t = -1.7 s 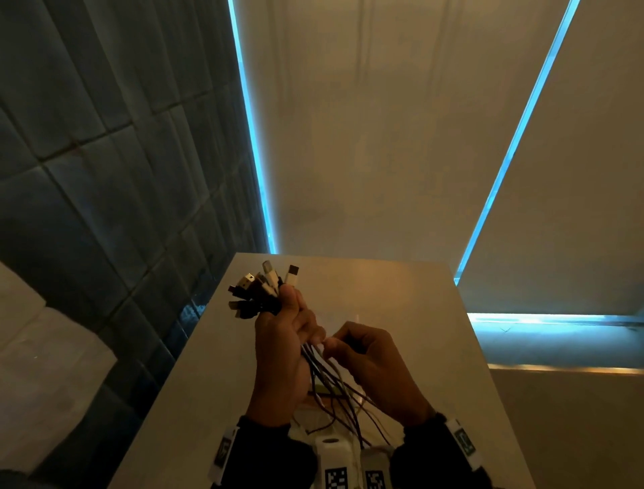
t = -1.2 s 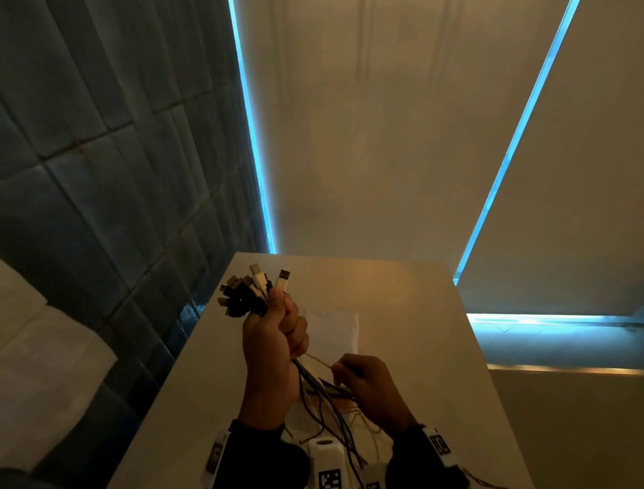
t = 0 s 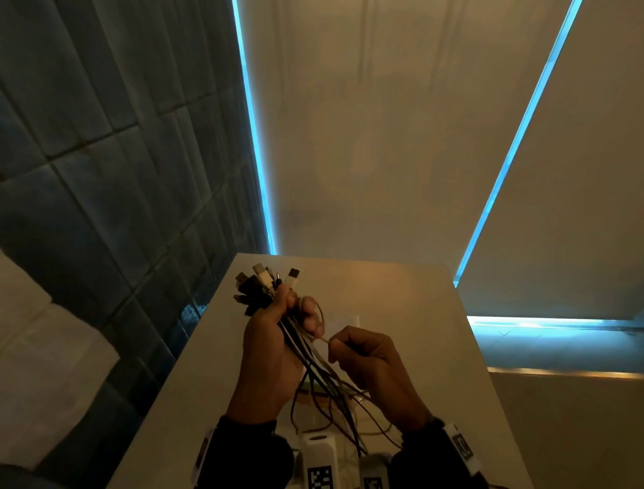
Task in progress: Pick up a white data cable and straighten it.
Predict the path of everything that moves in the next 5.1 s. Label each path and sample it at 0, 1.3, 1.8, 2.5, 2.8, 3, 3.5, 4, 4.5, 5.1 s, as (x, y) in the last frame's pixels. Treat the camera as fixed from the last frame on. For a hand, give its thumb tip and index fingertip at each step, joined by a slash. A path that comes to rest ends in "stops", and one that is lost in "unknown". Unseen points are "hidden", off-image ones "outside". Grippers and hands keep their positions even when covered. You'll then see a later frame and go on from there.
bundle of black and white data cables: (297, 341) (291, 345) (289, 345) (289, 353) (287, 354) (288, 355) (293, 343) (290, 347) stops
left hand: (283, 285)/(295, 304) (284, 290)/(292, 312) (270, 290)/(279, 311) (271, 290)/(279, 315) (271, 289)/(278, 313) (274, 292)/(283, 312) (283, 292)/(297, 309) (278, 290)/(286, 312) stops
right hand: (332, 341)/(335, 362) (343, 319)/(338, 331) (328, 359)/(332, 373) (329, 365)/(333, 382) (344, 381)/(347, 396) (350, 348)/(352, 360) (319, 331)/(314, 348) (323, 347)/(321, 363) (328, 361)/(326, 374) (347, 311)/(340, 318)

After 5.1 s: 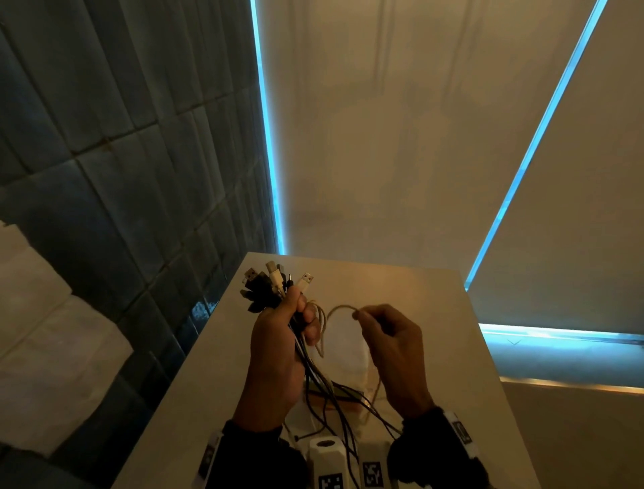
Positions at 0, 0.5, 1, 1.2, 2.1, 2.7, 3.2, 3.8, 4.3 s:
left hand: (292, 287)/(301, 309) (280, 287)/(289, 307) (284, 290)/(292, 315) (285, 290)/(291, 315) (293, 289)/(308, 304) (287, 288)/(294, 308) (288, 289)/(294, 311) (298, 291)/(316, 308) (285, 285)/(295, 306)
right hand: (362, 313)/(355, 320) (335, 345)/(328, 356) (342, 362)/(340, 379) (343, 371)/(342, 385) (328, 322)/(318, 337) (330, 359)/(336, 378) (338, 389)/(344, 404) (331, 318)/(323, 325) (331, 345)/(333, 367)

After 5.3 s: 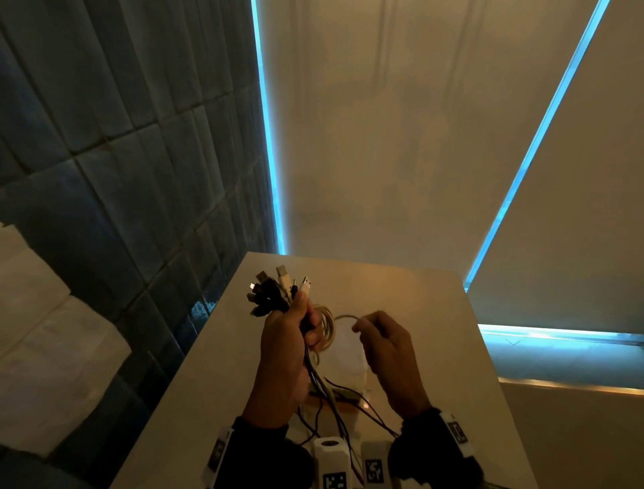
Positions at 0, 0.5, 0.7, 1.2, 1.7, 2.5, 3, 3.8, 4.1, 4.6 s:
bundle of black and white data cables: (307, 348) (303, 343) (302, 340) (298, 343) (297, 344) (296, 340) (298, 341) (299, 344) (301, 342) (301, 338)
left hand: (300, 291)/(311, 309) (294, 291)/(308, 305) (288, 287)/(301, 303) (286, 288)/(293, 308) (287, 288)/(292, 308) (283, 286)/(292, 303) (285, 288)/(291, 308) (295, 290)/(297, 309) (296, 291)/(311, 304) (286, 283)/(295, 303)
right hand: (361, 321)/(357, 333) (324, 334)/(324, 350) (325, 345)/(326, 364) (338, 363)/(343, 381) (350, 375)/(356, 391) (316, 338)/(319, 359) (328, 357)/(336, 378) (352, 338)/(351, 353) (331, 301)/(327, 319) (322, 344)/(325, 362)

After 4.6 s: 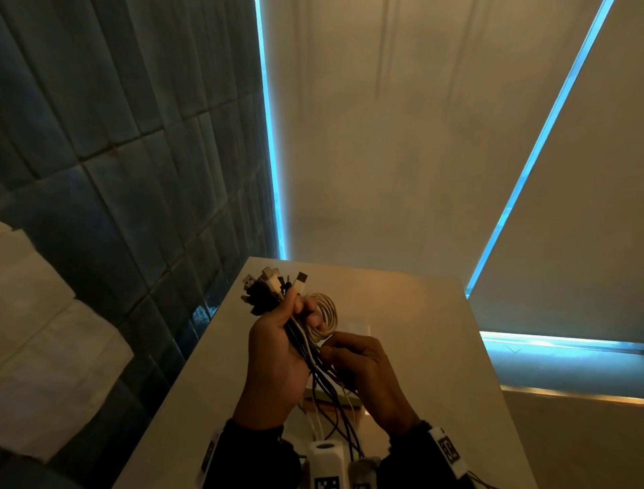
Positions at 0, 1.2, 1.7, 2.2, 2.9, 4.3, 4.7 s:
right hand: (325, 350)/(328, 369) (359, 318)/(354, 331) (325, 333)/(325, 354) (340, 349)/(342, 369) (353, 373)/(355, 392) unknown

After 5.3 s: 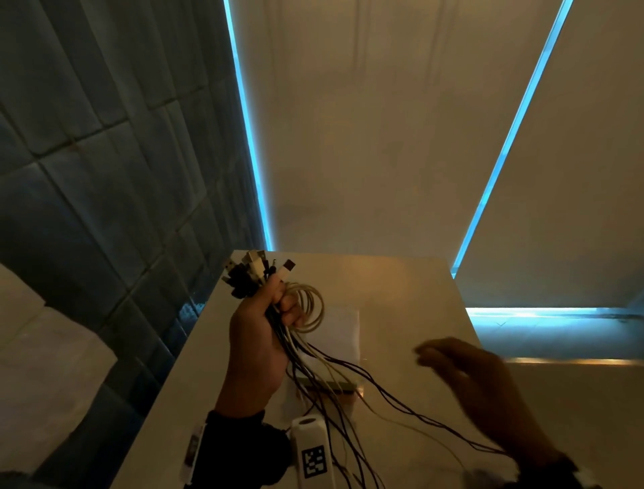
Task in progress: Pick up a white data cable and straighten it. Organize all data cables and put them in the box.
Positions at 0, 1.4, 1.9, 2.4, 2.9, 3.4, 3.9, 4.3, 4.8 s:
bundle of black and white data cables: hidden hidden hidden hidden (301, 334) (273, 337) (309, 329) (359, 297) (321, 279)

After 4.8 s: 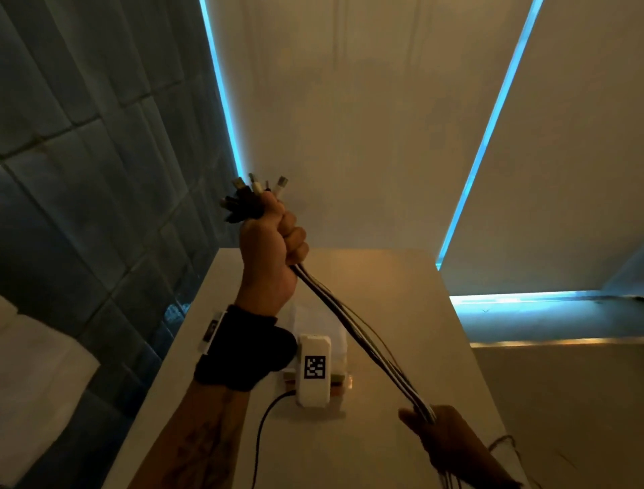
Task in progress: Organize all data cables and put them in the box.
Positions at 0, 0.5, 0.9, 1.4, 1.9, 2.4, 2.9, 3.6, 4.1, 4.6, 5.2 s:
bundle of black and white data cables: (304, 274) (341, 299) (338, 298) (324, 310) (314, 292) (296, 321) (345, 322) (344, 310) (317, 296) (322, 309) (287, 298)
left hand: (274, 193)/(272, 219) (339, 227)/(334, 249) (336, 229)/(341, 258) (326, 232)/(323, 257) (302, 225)/(308, 247) (292, 241)/(294, 270) (345, 287)/(373, 311) (368, 315)/(371, 332) (339, 295)/(317, 310) (332, 269)/(331, 310) (262, 220)/(271, 258)
right hand: (395, 412)/(428, 440) (451, 433)/(434, 362) (334, 313)/(347, 342) (376, 296)/(346, 296) (331, 303)/(336, 342) (365, 362)/(383, 387) (371, 286)/(376, 289) (359, 277)/(365, 288) (391, 291)/(398, 316) (334, 302)/(323, 290) (335, 376)/(336, 370)

